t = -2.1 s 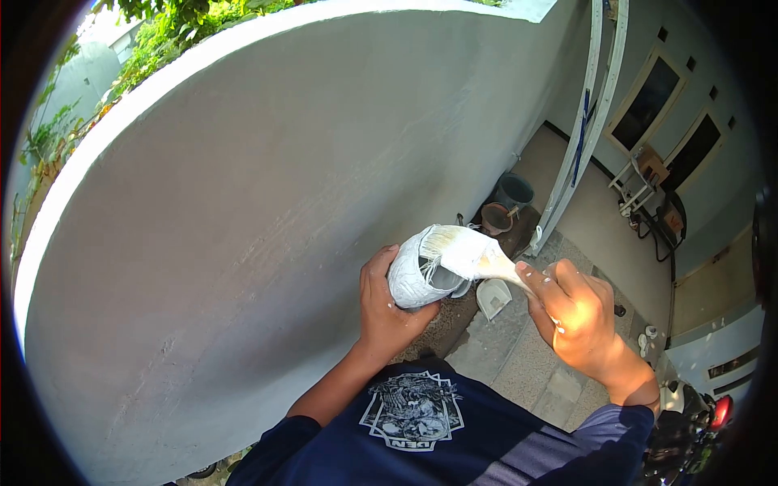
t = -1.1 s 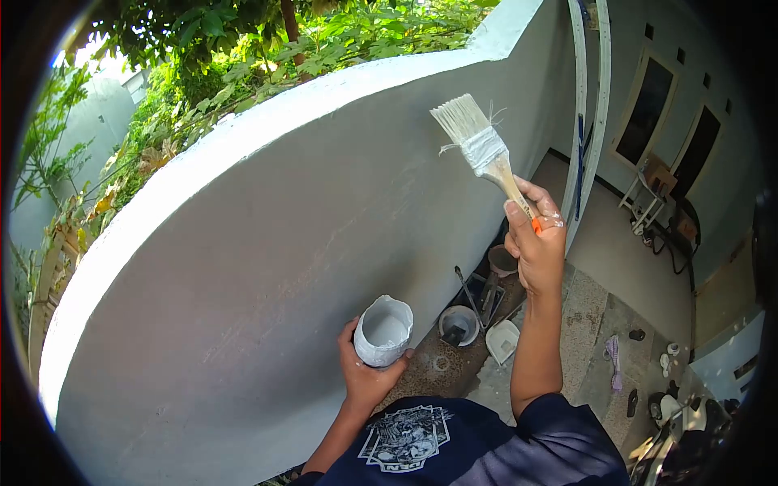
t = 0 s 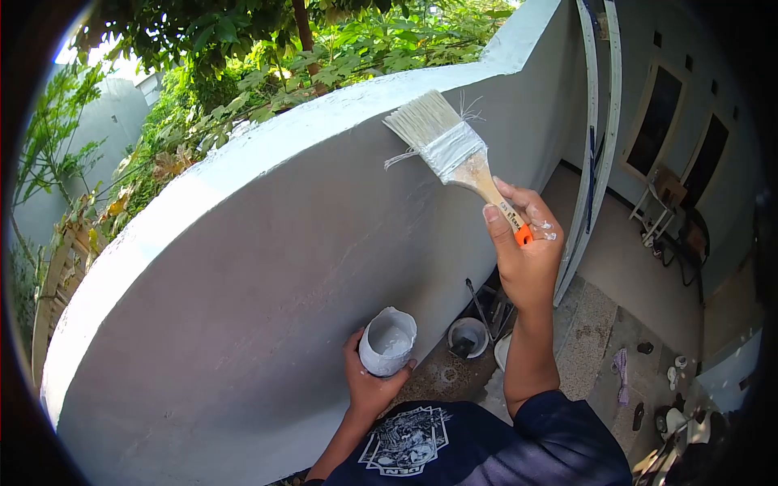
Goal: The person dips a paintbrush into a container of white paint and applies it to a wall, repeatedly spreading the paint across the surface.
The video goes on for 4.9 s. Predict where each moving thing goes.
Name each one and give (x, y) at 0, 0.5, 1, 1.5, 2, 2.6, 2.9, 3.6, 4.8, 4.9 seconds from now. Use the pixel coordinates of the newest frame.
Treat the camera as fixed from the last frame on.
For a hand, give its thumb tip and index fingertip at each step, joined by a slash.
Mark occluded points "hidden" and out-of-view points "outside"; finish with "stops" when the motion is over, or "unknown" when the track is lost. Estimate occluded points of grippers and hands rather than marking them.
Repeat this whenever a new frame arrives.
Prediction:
wooden-handled paintbrush: (458, 160) (467, 155) (474, 206) (451, 257) (489, 129) (451, 289) (458, 223) (441, 276) (446, 255) (471, 248)
white paint container: (388, 341) (387, 344) (398, 349) (398, 349) (399, 350) stops
right hand: (489, 207)/(495, 185) (497, 192)/(499, 177) (502, 223)/(501, 212) (471, 274)/(470, 266) (516, 166)/(512, 159) (469, 300)/(468, 298) (479, 233)/(478, 230) (451, 300)/(455, 315) (464, 266)/(464, 291) (495, 259)/(491, 283)

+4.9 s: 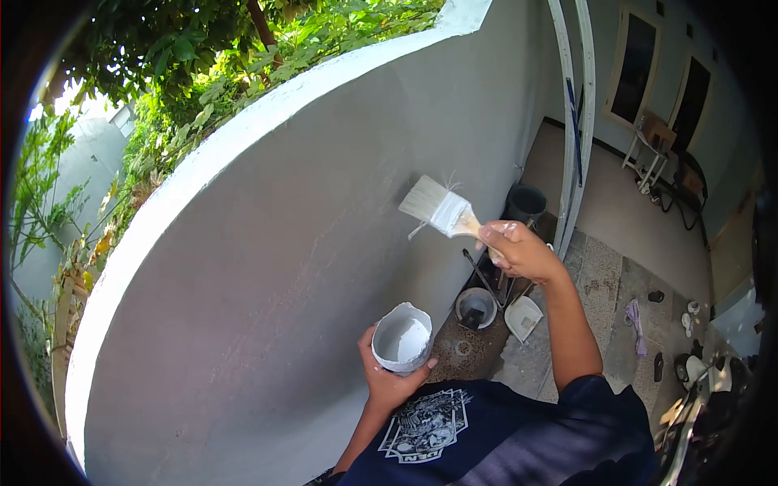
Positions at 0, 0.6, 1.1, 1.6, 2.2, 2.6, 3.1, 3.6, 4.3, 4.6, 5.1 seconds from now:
wooden-handled paintbrush: (455, 217) (418, 181) (449, 173) (433, 163) (424, 200) (429, 252) (430, 110) (437, 300) (410, 212) (449, 284) (438, 160)
white paint container: (402, 338) (403, 338) (405, 339) (409, 338) (409, 340) (407, 346) (407, 348) (409, 347) (413, 351) (410, 350) (421, 353)
left hand: (434, 359)/(378, 324) (434, 361)/(380, 326) (437, 363)/(384, 325) (440, 362)/(388, 325) (441, 365)/(386, 325) (440, 370)/(387, 330) (439, 374)/(384, 332) (439, 374)/(387, 331) (444, 380)/(391, 332) (442, 377)/(390, 334) (451, 382)/(399, 332)
right hand: (481, 225)/(481, 251) (443, 192)/(451, 215) (472, 187)/(471, 209) (460, 176)/(470, 193) (440, 218)/(442, 230) (447, 259)/(448, 273) (462, 134)/(449, 154) (446, 302)/(450, 312) (425, 231)/(423, 254) (456, 284)/(462, 297) (458, 181)/(455, 200)

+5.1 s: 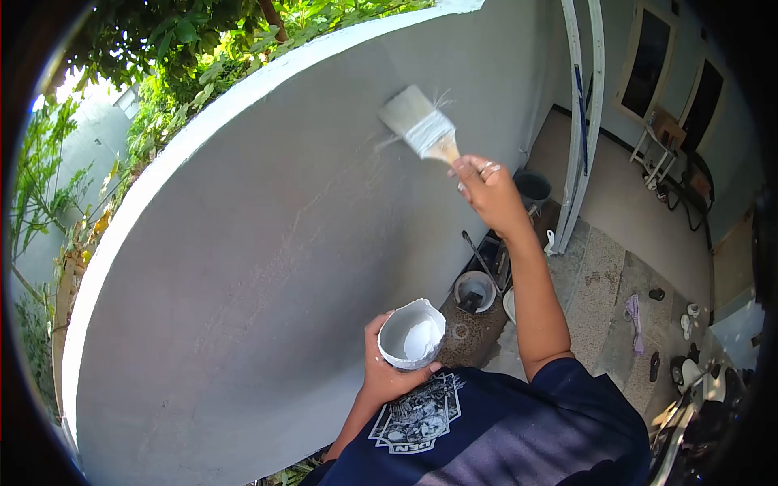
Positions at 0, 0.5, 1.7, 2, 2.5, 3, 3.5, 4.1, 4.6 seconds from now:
wooden-handled paintbrush: (434, 137) (424, 256) (411, 224) (450, 223) (421, 206) (420, 209) (441, 218) (455, 294) (448, 117)
white paint container: (411, 335) (419, 331) (396, 335) (396, 334) (396, 334) (397, 335) (392, 334) (391, 332) (402, 333)
right hand: (454, 159)/(451, 179) (434, 264)/(440, 274) (426, 240)/(425, 262) (471, 238)/(464, 253) (445, 221)/(439, 235) (443, 222)/(441, 237) (462, 230)/(456, 244) (464, 296)/(472, 295) (467, 152)/(471, 150)

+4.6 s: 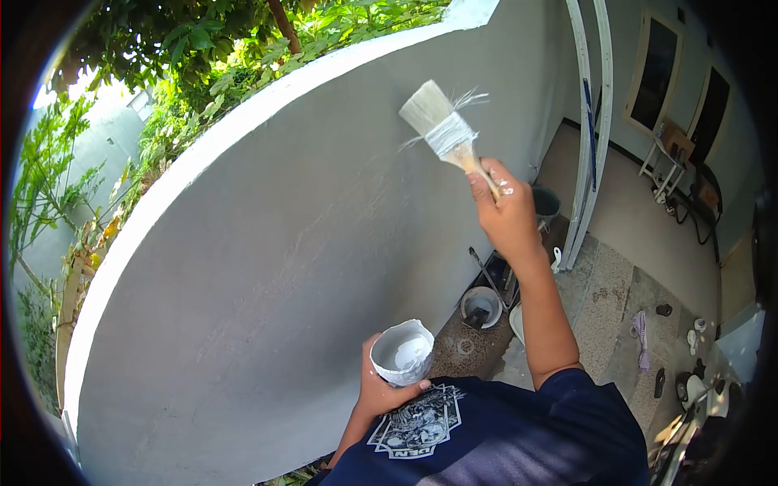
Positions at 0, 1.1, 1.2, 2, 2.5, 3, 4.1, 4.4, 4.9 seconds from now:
wooden-handled paintbrush: (452, 140) (446, 323) (451, 342) (445, 306) (475, 146) (441, 297) (449, 188) (429, 257) (465, 156)
white paint container: (402, 352) (395, 351) (395, 351) (386, 352) (397, 351) (393, 351) (392, 347) (392, 352) (400, 355)
right hand: (471, 176)/(475, 174) (449, 329)/(453, 322) (460, 343)/(466, 338) (453, 315)/(460, 312) (476, 185)/(472, 174) (455, 307)/(460, 303) (459, 228)/(460, 206) (437, 282)/(442, 261) (470, 212)/(469, 183)

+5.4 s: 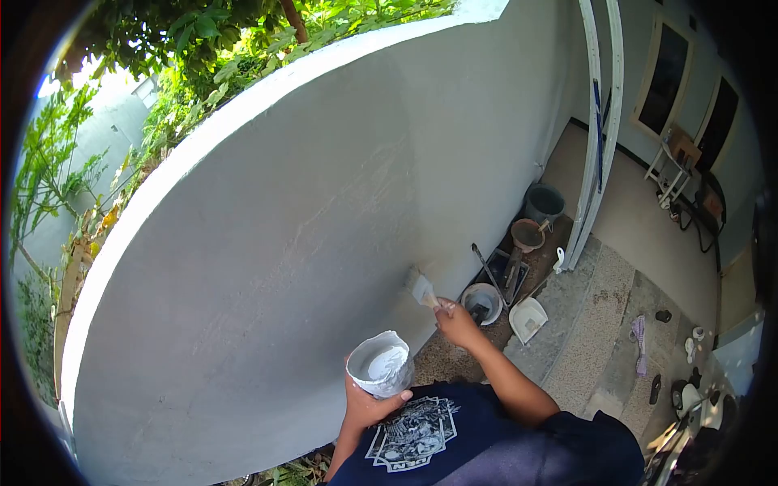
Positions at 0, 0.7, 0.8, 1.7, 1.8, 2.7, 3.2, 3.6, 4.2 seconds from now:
wooden-handled paintbrush: (424, 292) (435, 312) (429, 268) (475, 134) (443, 148) (423, 228) (424, 264) (458, 78) (432, 288)
white paint container: (381, 364) (388, 356) (388, 355) hidden hidden (395, 358) (392, 358) (387, 363) (391, 354)
right hand: (434, 307)/(427, 303) (446, 314)/(454, 319) (442, 281)/(446, 290) (475, 180)/(457, 179) (461, 189)/(447, 187) (419, 255)/(414, 254) (437, 262)/(453, 260) (506, 97)/(496, 110) (438, 309)/(445, 301)

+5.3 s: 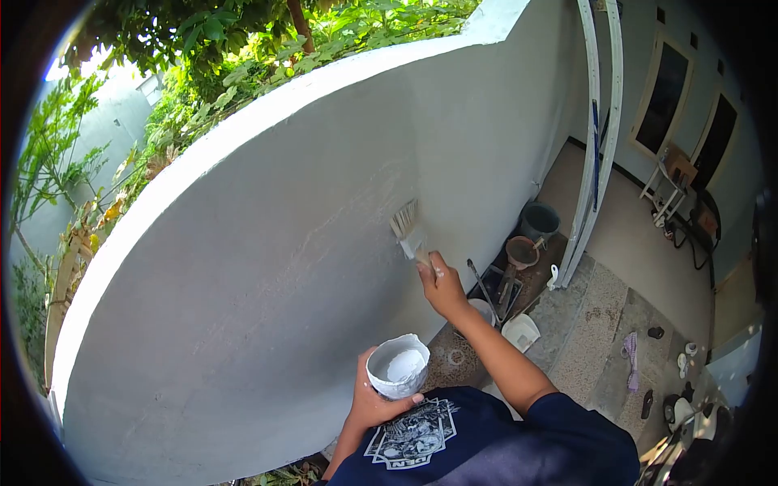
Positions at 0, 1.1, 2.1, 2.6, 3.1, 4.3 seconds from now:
wooden-handled paintbrush: (413, 244) (423, 282) (446, 224) (431, 210) (417, 224) (446, 221)
white paint container: (397, 367) (379, 386) (335, 417) (347, 420) hidden (350, 411)
left hand: (422, 397)/(384, 348) (399, 418)/(369, 366) (352, 448)/(327, 396) (361, 451)/(340, 398) unknown
right hand: (419, 266)/(425, 261) (433, 299)/(434, 312) (468, 248)/(475, 249) (449, 225)/(456, 231) (435, 237)/(444, 257) (465, 235)/(467, 248)

